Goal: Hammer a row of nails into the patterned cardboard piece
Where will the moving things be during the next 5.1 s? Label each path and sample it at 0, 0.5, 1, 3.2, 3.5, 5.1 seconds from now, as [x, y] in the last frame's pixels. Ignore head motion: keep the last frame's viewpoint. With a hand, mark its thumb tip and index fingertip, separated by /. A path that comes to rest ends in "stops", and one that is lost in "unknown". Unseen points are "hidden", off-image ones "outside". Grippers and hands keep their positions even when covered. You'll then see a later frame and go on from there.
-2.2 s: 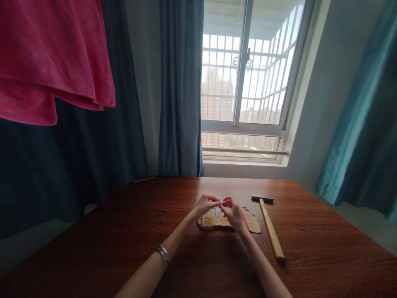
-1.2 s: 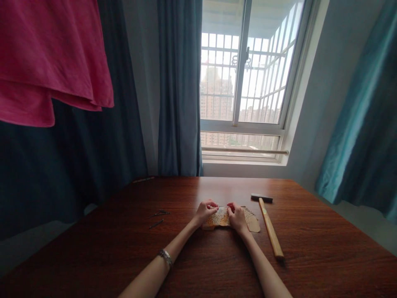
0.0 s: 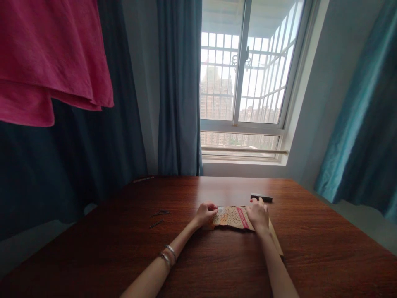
wooden-handled hammer: [270, 223] [267, 220] [262, 208] [225, 226] [226, 226] hidden
right hand: [250, 207]/[250, 202] [261, 216]/[265, 216] [255, 204]/[257, 204] [226, 232]/[223, 216] [226, 232]/[225, 216] unknown

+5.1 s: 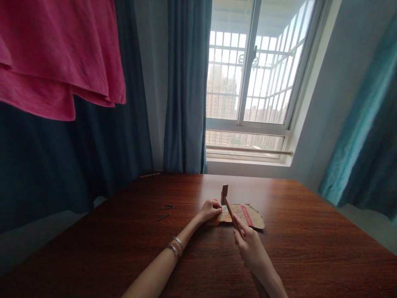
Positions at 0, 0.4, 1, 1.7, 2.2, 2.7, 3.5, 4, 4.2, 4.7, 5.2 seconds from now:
wooden-handled hammer: hidden [234, 222] [236, 222] [251, 223] [248, 224] [246, 224] [237, 222] [235, 223] stops

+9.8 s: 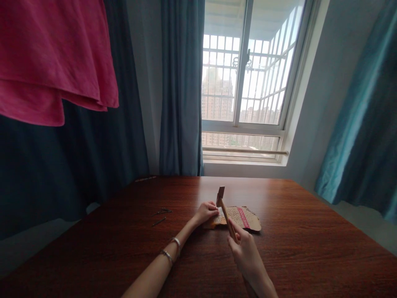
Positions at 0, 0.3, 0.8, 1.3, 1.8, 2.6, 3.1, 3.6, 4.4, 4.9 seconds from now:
wooden-handled hammer: [230, 224] [229, 225] [230, 225] [253, 224] [271, 226] [271, 228] [273, 231] stops
left hand: [219, 212]/[219, 214] [220, 212]/[219, 214] [220, 212]/[220, 213] [220, 218]/[220, 211] [220, 220]/[220, 210] [220, 220]/[221, 208] [221, 221]/[221, 209] [221, 223]/[221, 204] [159, 220]/[160, 222] [161, 220]/[162, 224]
right hand: [230, 235]/[227, 216] [230, 236]/[227, 215] [230, 237]/[227, 216] [247, 223]/[251, 215] [271, 230]/[266, 224] [270, 231]/[270, 230] [234, 209]/[233, 212] [232, 212]/[231, 214] stops

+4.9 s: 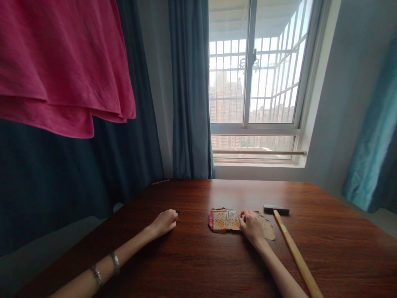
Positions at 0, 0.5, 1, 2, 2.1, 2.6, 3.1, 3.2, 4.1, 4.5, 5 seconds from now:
small dark nail: [175, 221] [205, 206] [232, 209] [226, 209] [227, 209] [231, 213] stops
left hand: [174, 222]/[175, 225] [206, 204]/[206, 205] [232, 206]/[231, 208] [227, 204]/[226, 204] [228, 206]/[227, 206] [233, 209]/[232, 209] [233, 211]/[233, 211] [233, 211]/[232, 211] [232, 212]/[232, 212] [232, 212]/[231, 212] [231, 213]/[230, 215]
right hand: [244, 218]/[242, 218] [241, 212]/[239, 212] [236, 211]/[233, 212] [241, 209]/[238, 207] [241, 210]/[237, 208] [240, 213]/[236, 210] [240, 214]/[236, 212] [240, 214]/[236, 212] [240, 215]/[235, 213] [241, 215]/[236, 213] [276, 219]/[282, 217]

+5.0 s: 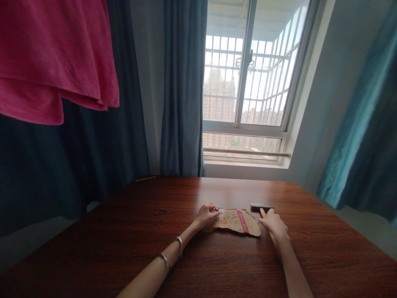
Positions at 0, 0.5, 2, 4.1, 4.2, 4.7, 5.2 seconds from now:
wooden-handled hammer: [273, 236] hidden [245, 230] [244, 232] [244, 231] stops

